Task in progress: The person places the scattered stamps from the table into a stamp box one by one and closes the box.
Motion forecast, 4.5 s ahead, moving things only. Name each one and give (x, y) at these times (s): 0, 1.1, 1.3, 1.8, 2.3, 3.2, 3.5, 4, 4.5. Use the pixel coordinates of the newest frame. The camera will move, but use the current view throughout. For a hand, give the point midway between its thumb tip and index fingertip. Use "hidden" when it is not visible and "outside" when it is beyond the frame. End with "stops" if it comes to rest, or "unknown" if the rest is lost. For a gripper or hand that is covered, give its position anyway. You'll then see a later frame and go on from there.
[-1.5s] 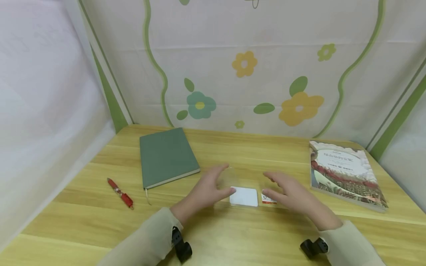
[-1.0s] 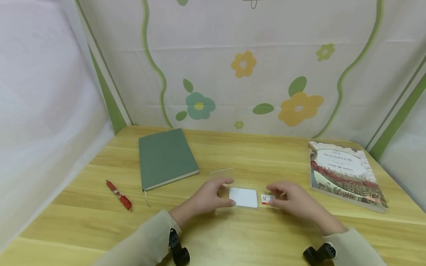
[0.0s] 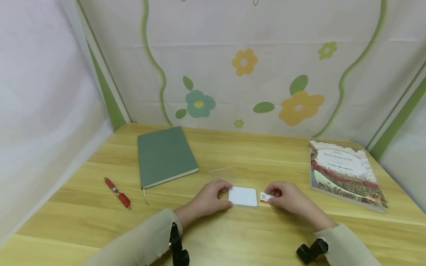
white stamp with red stripe: (267, 198) (266, 199) (265, 200) (267, 201) (253, 197) (240, 195) stops
right hand: (267, 200) (269, 198) (269, 199) (269, 198) (255, 194) (240, 192) (239, 193) (238, 194) (239, 191)

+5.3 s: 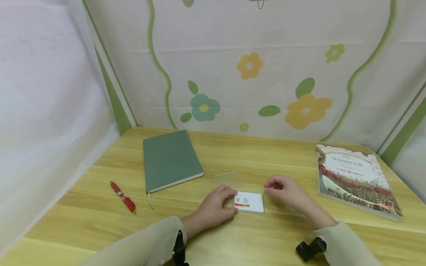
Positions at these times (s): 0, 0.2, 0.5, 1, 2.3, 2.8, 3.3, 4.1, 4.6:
small beige square stamp: (293, 205) (293, 205) (293, 205) (293, 205) (293, 205) (293, 204) (293, 204) (290, 196) (269, 196)
right hand: (266, 190) (275, 191) (285, 194) (294, 203) (294, 205) (295, 204) (295, 204) (291, 197) (272, 198)

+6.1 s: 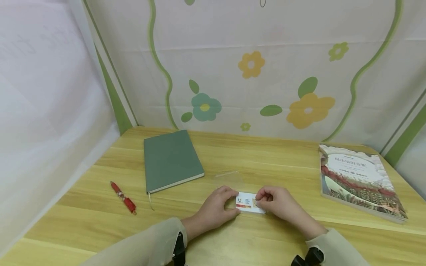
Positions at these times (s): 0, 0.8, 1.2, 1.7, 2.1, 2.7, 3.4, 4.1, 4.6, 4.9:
clear plastic box lid: (229, 180) (229, 180) (229, 180) (229, 180) (230, 181) (230, 181) (230, 181) (239, 183) (247, 191) (250, 198)
left hand: (240, 205) (240, 206) (237, 196) (221, 181) (219, 183) (222, 184) (222, 183) (230, 183) (237, 190) (241, 197)
right hand: (258, 203) (260, 196) (259, 185) (248, 180) (242, 180) (239, 181) (239, 181) (251, 185) (258, 194) (262, 201)

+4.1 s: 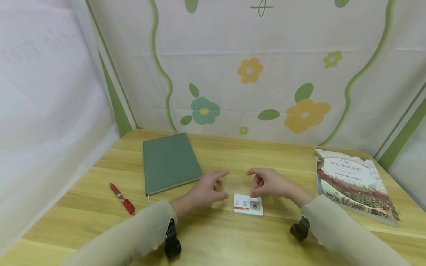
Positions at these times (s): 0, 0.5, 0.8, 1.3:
clear plastic box lid: (238, 185) (245, 193) (248, 200) (249, 204)
left hand: (228, 184) (236, 192) (239, 198) (240, 202)
right hand: (249, 187) (256, 195) (260, 203) (259, 208)

